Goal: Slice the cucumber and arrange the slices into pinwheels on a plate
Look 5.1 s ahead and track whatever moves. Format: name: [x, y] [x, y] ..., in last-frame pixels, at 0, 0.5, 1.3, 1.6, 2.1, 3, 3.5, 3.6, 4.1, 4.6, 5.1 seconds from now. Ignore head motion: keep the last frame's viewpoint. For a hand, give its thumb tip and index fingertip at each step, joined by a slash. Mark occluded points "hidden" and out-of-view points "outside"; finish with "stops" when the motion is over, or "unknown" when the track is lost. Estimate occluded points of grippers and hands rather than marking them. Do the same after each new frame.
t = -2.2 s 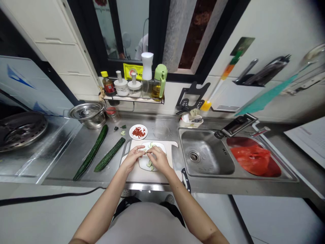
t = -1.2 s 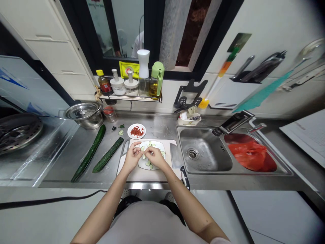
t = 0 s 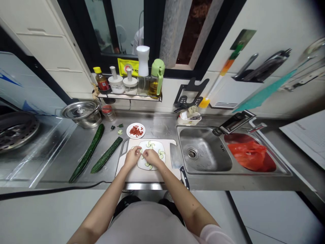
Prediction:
left hand: [139, 153]/[141, 149] [140, 153]/[142, 151] [140, 152]/[141, 150] [139, 152]/[140, 149] [138, 152]/[139, 148] [136, 153]/[136, 149] [132, 151]/[129, 148] [132, 151]/[130, 148] [132, 151]/[132, 149] [133, 151]/[132, 148] [133, 148]/[133, 147]
right hand: [144, 154]/[144, 156] [144, 153]/[144, 153] [144, 156]/[142, 154] [144, 155]/[143, 154] [144, 155]/[143, 155] [146, 159]/[145, 159] [166, 161]/[167, 159] [166, 162]/[167, 158] [164, 164]/[165, 158] [165, 163]/[167, 157] [169, 160]/[169, 155]

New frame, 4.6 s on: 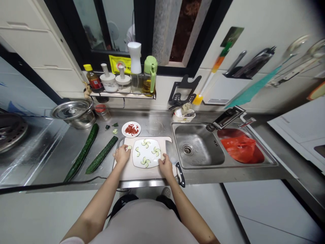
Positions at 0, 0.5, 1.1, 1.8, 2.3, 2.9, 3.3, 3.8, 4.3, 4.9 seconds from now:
thin cucumber slice: [129, 148] [130, 147] [140, 148] [144, 149] [140, 152] [141, 153] [140, 153] [139, 152] stops
left hand: [129, 149]/[128, 146] [129, 146]/[128, 145] [139, 148]/[138, 145] [142, 150]/[140, 149] [139, 149]/[141, 149] [141, 152]/[137, 144] [141, 151]/[135, 142] [139, 150]/[137, 145] [136, 149]/[135, 149] [134, 151]/[134, 152]
right hand: [161, 159]/[163, 154] [164, 156]/[165, 151] [142, 147]/[142, 148] [146, 148]/[146, 151] [142, 152]/[143, 153] [142, 152]/[142, 155] [142, 150]/[143, 155] [140, 149]/[143, 152] [141, 147]/[140, 148] [140, 148]/[140, 149]

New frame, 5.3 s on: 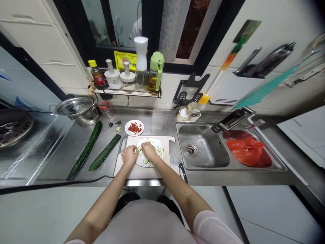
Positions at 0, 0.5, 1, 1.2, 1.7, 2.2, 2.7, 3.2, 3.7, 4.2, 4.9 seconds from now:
left hand: [137, 150]/[137, 149] [138, 149]/[138, 149] [139, 150]/[138, 150] [139, 150]/[138, 149] [139, 149]/[138, 149] [140, 150]/[138, 149] [139, 150]/[137, 148] [137, 149]/[136, 147] [132, 159]/[131, 158] stops
right hand: [142, 148]/[142, 147] [142, 148]/[142, 148] [142, 148]/[142, 148] [142, 148]/[142, 148] [143, 150]/[142, 151] [143, 151]/[143, 151] [145, 151]/[143, 151] [161, 146]/[158, 142] [175, 157]/[174, 154] [154, 132]/[152, 132] [140, 124]/[139, 124]

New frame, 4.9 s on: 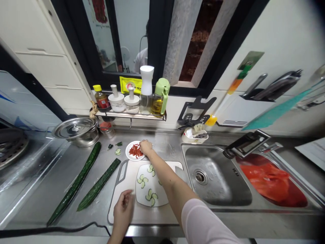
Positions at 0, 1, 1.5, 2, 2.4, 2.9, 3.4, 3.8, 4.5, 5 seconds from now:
small red chili piece: [140, 146] [142, 152] [153, 171] [151, 171] [151, 171] [152, 172] stops
left hand: [133, 195]/[131, 192] [131, 185]/[129, 182] [145, 173]/[145, 171] [148, 171]/[149, 170] [149, 170]/[149, 169] [150, 170]/[150, 169] [150, 169]/[150, 169] [150, 170]/[150, 170] [145, 170]/[146, 170] [143, 180]/[143, 179]
right hand: [142, 147]/[140, 147] [144, 151]/[143, 152] [154, 168]/[154, 169] [152, 171]/[151, 170] [152, 170]/[151, 169] [154, 171]/[154, 171] [154, 170]/[153, 171] [153, 170]/[152, 170] [160, 172]/[157, 170] [152, 166]/[150, 165]

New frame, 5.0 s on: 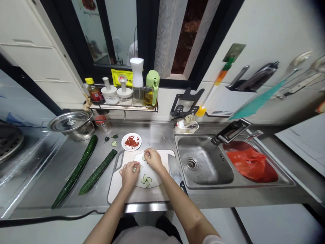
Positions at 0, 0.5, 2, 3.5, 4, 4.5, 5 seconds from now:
small red chili piece: hidden hidden [134, 141] [144, 147] [150, 153] [157, 161] [159, 165]
left hand: [138, 165]/[139, 165] [135, 168]/[137, 168] [132, 170]/[134, 169] [142, 147]/[143, 150] [147, 153]/[146, 155] [154, 160]/[153, 162] [152, 165]/[152, 164]
right hand: [146, 153]/[144, 153] [137, 140]/[135, 140] [136, 142]/[134, 142] [146, 146]/[145, 147] [153, 154]/[152, 153] [158, 160]/[157, 161] [160, 166]/[160, 167]

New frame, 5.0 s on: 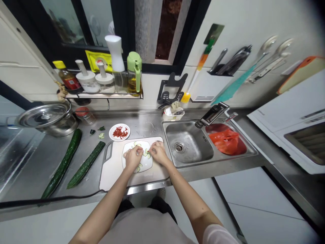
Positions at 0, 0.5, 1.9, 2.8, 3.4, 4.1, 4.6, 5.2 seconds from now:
left hand: [142, 151]/[142, 150] [145, 152]/[145, 151] [145, 152]/[145, 151] [139, 156]/[140, 155] [131, 160]/[131, 160] [129, 160]/[129, 160] [125, 159]/[126, 159] [126, 158]/[127, 158]
right hand: [150, 150]/[150, 152] [149, 152]/[149, 153] [150, 151]/[150, 151] [155, 151]/[154, 152] [144, 144]/[143, 145] [127, 129]/[126, 131] [124, 131]/[123, 131] [122, 129]/[121, 129]

